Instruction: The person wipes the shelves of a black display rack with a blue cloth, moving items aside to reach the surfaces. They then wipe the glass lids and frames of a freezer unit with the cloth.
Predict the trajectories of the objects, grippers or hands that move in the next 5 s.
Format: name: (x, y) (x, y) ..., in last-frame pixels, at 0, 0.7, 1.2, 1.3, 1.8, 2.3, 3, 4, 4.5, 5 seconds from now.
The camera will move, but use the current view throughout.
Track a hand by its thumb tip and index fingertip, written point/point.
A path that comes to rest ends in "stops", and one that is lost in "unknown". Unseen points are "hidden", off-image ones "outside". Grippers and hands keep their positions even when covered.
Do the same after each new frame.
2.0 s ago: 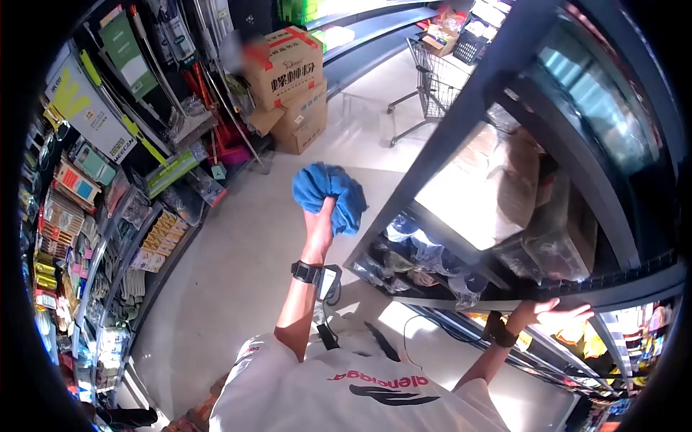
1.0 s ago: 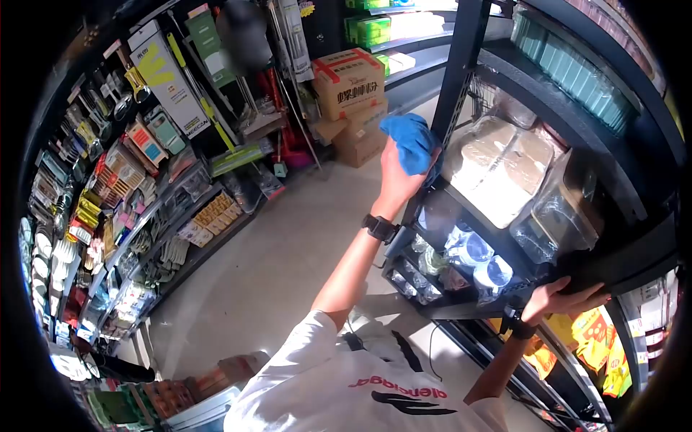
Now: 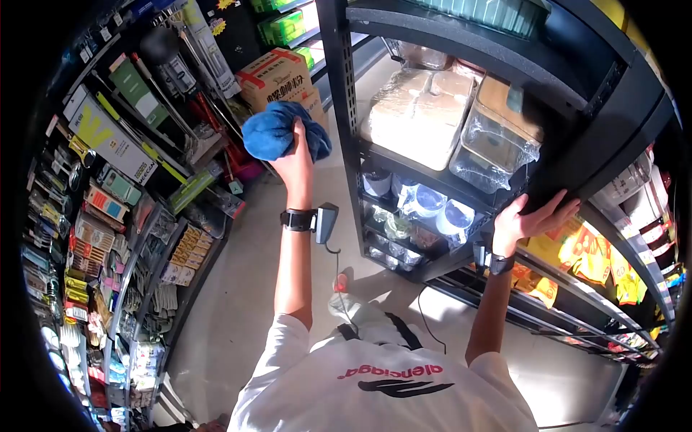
blue cloth: (283, 132) (323, 86) (302, 122) (297, 111) (319, 81) (336, 76) (344, 71) (297, 48) (307, 62) (326, 140)
left hand: (298, 120)/(291, 125) (360, 101)/(341, 76) (325, 122)/(317, 114) (322, 110)/(320, 107) (327, 91)/(334, 87) (322, 66)/(347, 60) (339, 76)/(355, 79) (327, 35)/(312, 35) (339, 49)/(323, 48) (346, 137)/(333, 134)

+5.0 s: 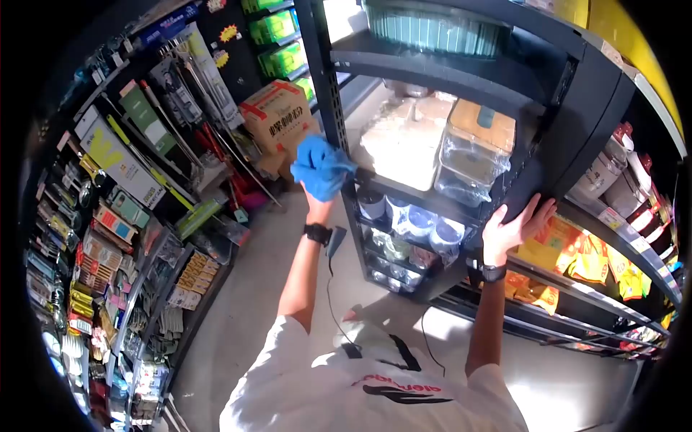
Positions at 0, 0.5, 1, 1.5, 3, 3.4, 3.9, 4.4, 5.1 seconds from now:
blue cloth: (322, 167) (282, 8) (295, 5) outside (401, 85) (551, 123) (449, 98) (494, 109) (360, 259)
left hand: (340, 164)/(329, 161) (317, 8)/outside (320, 15)/outside (355, 6)/outside (398, 86)/(402, 53) (514, 121)/(544, 89) (446, 111)/(446, 67) (495, 116)/(488, 77) (368, 257)/(359, 247)

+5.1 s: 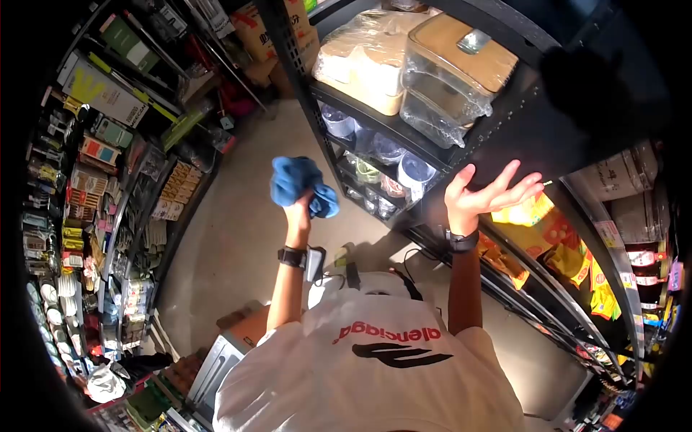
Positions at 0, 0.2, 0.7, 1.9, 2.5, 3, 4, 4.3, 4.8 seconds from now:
blue cloth: (302, 184) (297, 172) (326, 100) (436, 190) (275, 183) (316, 170) (332, 155) (339, 156) (342, 162)
left hand: (310, 182)/(305, 170) (313, 179)/(302, 167) (333, 123)/(325, 89) (423, 213)/(439, 184) (268, 186)/(272, 176) (311, 178)/(318, 174) (335, 173)/(325, 156) (336, 177)/(334, 149) (340, 179)/(337, 151)

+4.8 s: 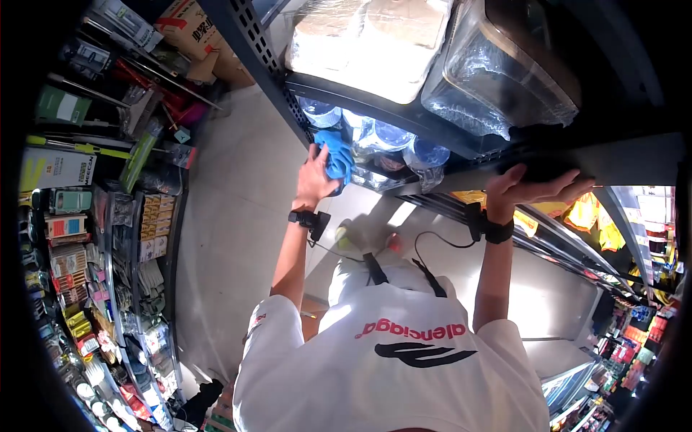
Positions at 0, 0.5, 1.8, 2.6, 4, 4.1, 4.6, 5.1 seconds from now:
blue cloth: (336, 158) (383, 184) (330, 169) (347, 200) (403, 172) (402, 173) (393, 192) (311, 165)
left hand: (340, 178)/(327, 146) (390, 210)/(369, 166) (342, 181)/(325, 167) (357, 215)/(344, 195) (403, 180)/(394, 167) (402, 179)/(395, 167) (365, 206)/(365, 199) (283, 239)/(292, 239)
right hand: (522, 165)/(578, 169) (520, 164)/(577, 170) (396, 273)/(395, 265) (351, 192)/(346, 188) (407, 199)/(402, 184) (409, 198)/(405, 186) (405, 205)/(389, 193) (336, 157)/(338, 169)

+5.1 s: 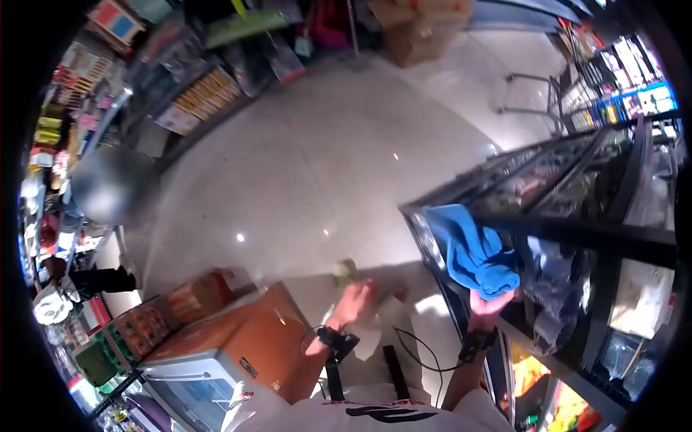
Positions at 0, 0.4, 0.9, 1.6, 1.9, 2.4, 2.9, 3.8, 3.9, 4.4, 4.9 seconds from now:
blue cloth: (476, 254) (484, 241) (518, 57) hidden hidden hidden hidden hidden hidden hidden hidden
left hand: (367, 286)/(372, 289) (282, 201)/(289, 208) (516, 31)/(516, 48) unknown
right hand: (509, 276)/(500, 288) (509, 241)/(499, 234) (541, 70)/(527, 71) unknown

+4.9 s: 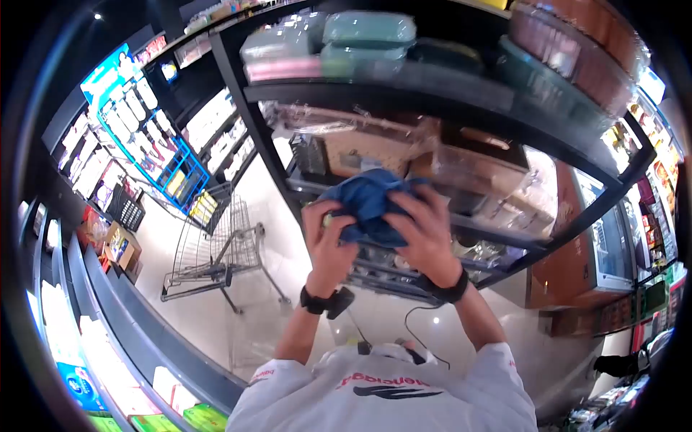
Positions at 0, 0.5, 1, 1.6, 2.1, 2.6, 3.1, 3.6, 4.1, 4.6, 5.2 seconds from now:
blue cloth: (370, 207) (322, 202) (470, 235) (523, 250) (356, 218) (304, 200) (438, 228) (537, 254) (455, 261) (314, 235) (353, 244)
left hand: (345, 232)/(349, 221) (311, 219)/(306, 209) (442, 251)/(452, 243) (502, 261)/(508, 254) (339, 229)/(341, 220) (299, 214)/(296, 199) (427, 242)/(427, 234) (528, 266)/(534, 257) (438, 273)/(441, 272) (305, 247)/(306, 245) (341, 249)/(341, 248)
right hand: (399, 233)/(392, 215) (338, 225)/(330, 215) (481, 257)/(484, 249) (519, 265)/(526, 260) (372, 241)/(367, 224) (317, 226)/(311, 207) (448, 256)/(453, 238) (534, 271)/(543, 261) (459, 287)/(460, 273) (328, 256)/(322, 238) (362, 265)/(361, 247)

